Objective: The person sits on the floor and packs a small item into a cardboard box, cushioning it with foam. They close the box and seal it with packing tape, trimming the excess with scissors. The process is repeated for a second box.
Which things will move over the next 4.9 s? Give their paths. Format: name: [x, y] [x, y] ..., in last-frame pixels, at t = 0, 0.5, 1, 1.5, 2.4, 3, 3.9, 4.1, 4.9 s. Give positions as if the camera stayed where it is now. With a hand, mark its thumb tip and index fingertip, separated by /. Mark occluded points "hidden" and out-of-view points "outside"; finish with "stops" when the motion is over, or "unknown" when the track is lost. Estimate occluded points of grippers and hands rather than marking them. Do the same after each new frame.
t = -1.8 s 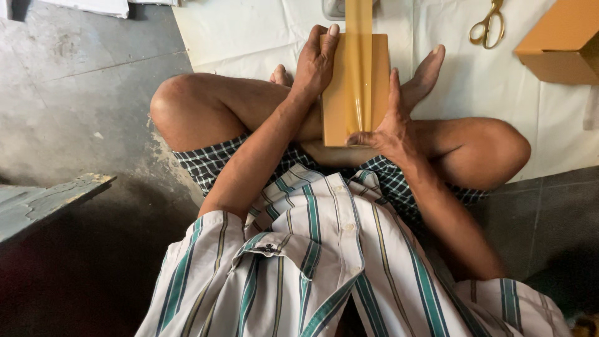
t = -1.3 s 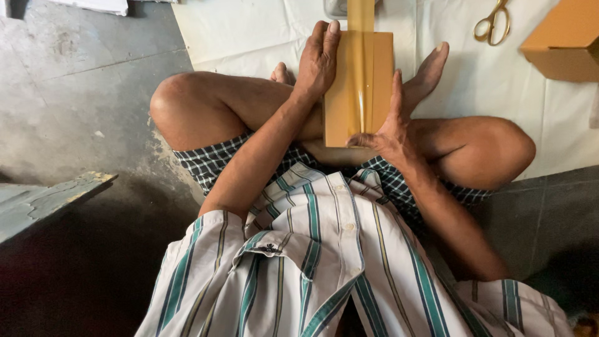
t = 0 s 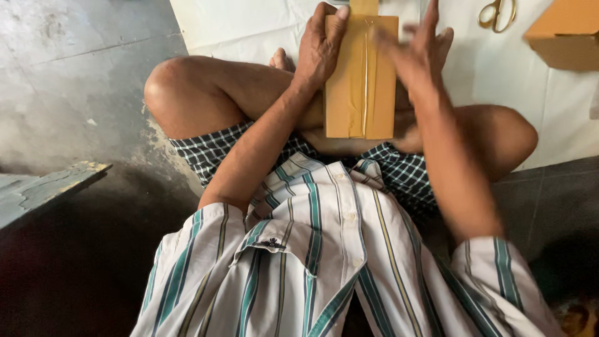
small taped brown cardboard box: [361, 77] [362, 79] [360, 78] [357, 78] [361, 81] [360, 84] outside outside outside
left hand: [347, 16]/[340, 19] [365, 32]/[344, 21] [362, 31]/[345, 16] [358, 31]/[339, 18] [355, 26]/[340, 28] [345, 21]/[336, 30] outside outside outside
right hand: [370, 46]/[426, 1] [346, 120]/[421, 61] [344, 146]/[404, 66] [365, 127]/[402, 66] [370, 16]/[373, 30] [368, 50]/[368, 44] outside outside outside

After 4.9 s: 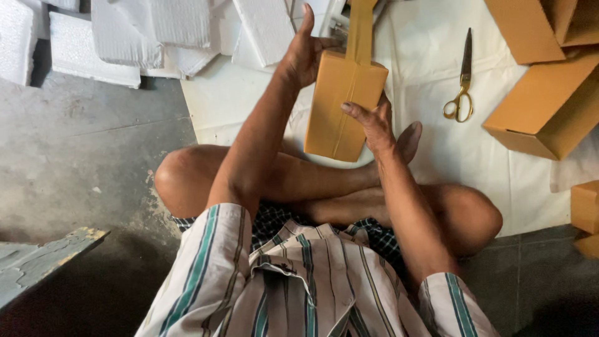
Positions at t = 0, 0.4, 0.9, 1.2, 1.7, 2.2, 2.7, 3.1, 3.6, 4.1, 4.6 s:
small taped brown cardboard box: [345, 105] [349, 105] [347, 105] [346, 104] [345, 107] [343, 114] [338, 126] [343, 117] [347, 126] [355, 128] [349, 162]
left hand: [304, 10]/[341, 45] [345, 18]/[360, 47] [381, 49]/[361, 66] [380, 47]/[363, 64] [377, 76]/[357, 69] [369, 70]/[349, 73] [356, 66]/[354, 74] [332, 30]/[353, 61] [294, 34]/[341, 75] [311, 67]/[348, 77] [338, 184]/[340, 138]
right hand: [345, 108]/[353, 82] [347, 107]/[359, 85] [343, 111]/[361, 84] [341, 112]/[365, 84] [340, 111]/[367, 86] [347, 109]/[374, 84] [337, 117]/[339, 80] [345, 117]/[374, 77] [347, 127]/[374, 96] [345, 151]/[379, 116] [397, 136]/[353, 145]

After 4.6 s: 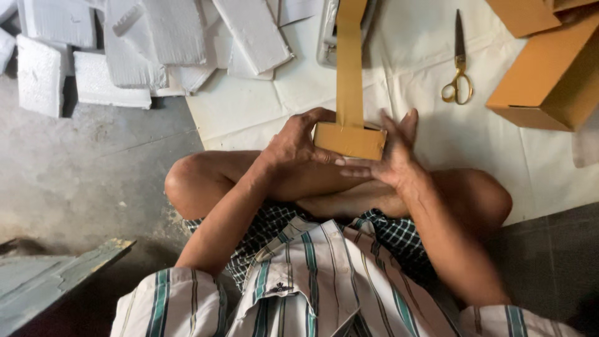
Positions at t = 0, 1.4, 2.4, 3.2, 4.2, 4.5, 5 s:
small taped brown cardboard box: [349, 142] [349, 137] [346, 128] stops
left hand: [338, 162]/[337, 120] [340, 90]/[341, 92] [326, 74]/[338, 82] [327, 74]/[338, 81] [330, 81]/[336, 85] [329, 81]/[334, 88] [329, 82]/[335, 90]
right hand: [394, 112]/[353, 127] [373, 145]/[373, 109] [378, 110]/[374, 93] [387, 104]/[370, 87] [309, 128]/[346, 82] [362, 118]/[402, 89] [340, 175]/[375, 129]

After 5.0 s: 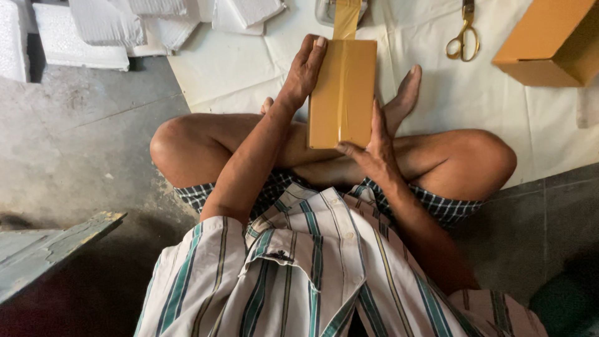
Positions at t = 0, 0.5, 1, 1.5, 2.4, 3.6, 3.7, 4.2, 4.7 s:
small taped brown cardboard box: [343, 95] [343, 95] [342, 99] [346, 105] [345, 107] [336, 116] [334, 136] [333, 253] [336, 246]
left hand: [321, 41]/[328, 50] [321, 41]/[329, 49] [323, 42]/[330, 50] [317, 30]/[340, 54] [311, 6]/[342, 26] [347, 30]/[330, 46] [338, 47]/[329, 62] [329, 271]/[335, 247] [333, 307]/[340, 286]
right hand: [336, 145]/[374, 93] [332, 144]/[362, 100] [341, 71]/[370, 57] [350, 65]/[347, 63] [350, 66]/[344, 65] [344, 80]/[340, 80] [345, 101]/[343, 84] [333, 251]/[345, 217] [344, 269]/[356, 267]

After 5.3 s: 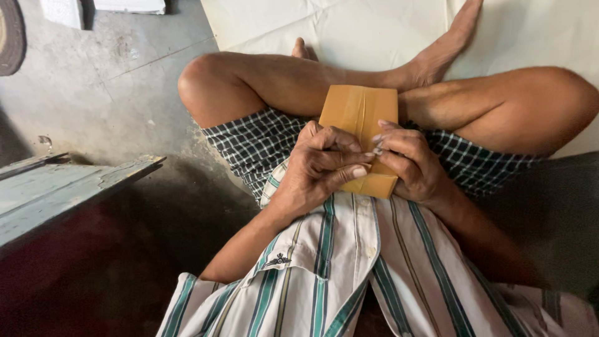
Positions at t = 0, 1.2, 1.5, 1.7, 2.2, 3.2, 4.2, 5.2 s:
small taped brown cardboard box: [358, 139] [351, 127] [353, 128] [353, 130] [356, 132] [340, 104] [366, 70] [370, 1]
left hand: [363, 177]/[368, 160] [355, 169]/[348, 101] [361, 151]/[347, 111] [361, 131]/[345, 115] [339, 119]/[346, 107] [346, 119]/[315, 73] [259, 65]/[306, 40] outside
right hand: [366, 169]/[380, 155] [359, 137]/[381, 99] [357, 145]/[377, 102] [359, 145]/[375, 105] [364, 144]/[388, 103] [336, 130]/[366, 69] [467, 66]/[440, 17] outside

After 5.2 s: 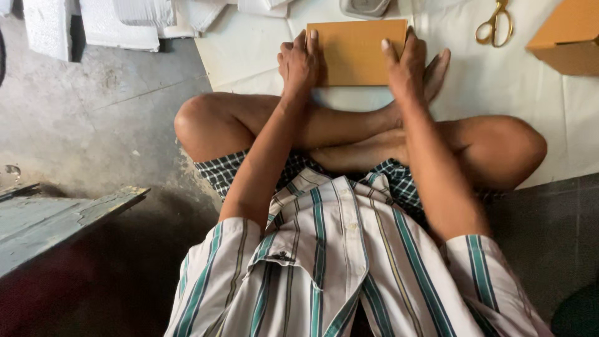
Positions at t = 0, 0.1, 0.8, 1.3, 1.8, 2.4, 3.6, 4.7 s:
small taped brown cardboard box: [357, 53] [356, 55] [359, 58] [356, 58] [353, 51] [351, 47] [369, 42] [370, 36]
left hand: [315, 35]/[303, 31] [322, 42]/[304, 25] [343, 72]/[340, 35] [335, 67]/[304, 39] [339, 21]/[319, 20] [336, 19]/[320, 24] [339, 32]/outside [343, 28]/[326, 13]
right hand: [384, 42]/[408, 27] [379, 50]/[412, 22] [347, 65]/[360, 25] [351, 55]/[388, 17] [349, 32]/[394, 7] [363, 29]/[401, 1] [411, 8]/outside [398, 7]/outside

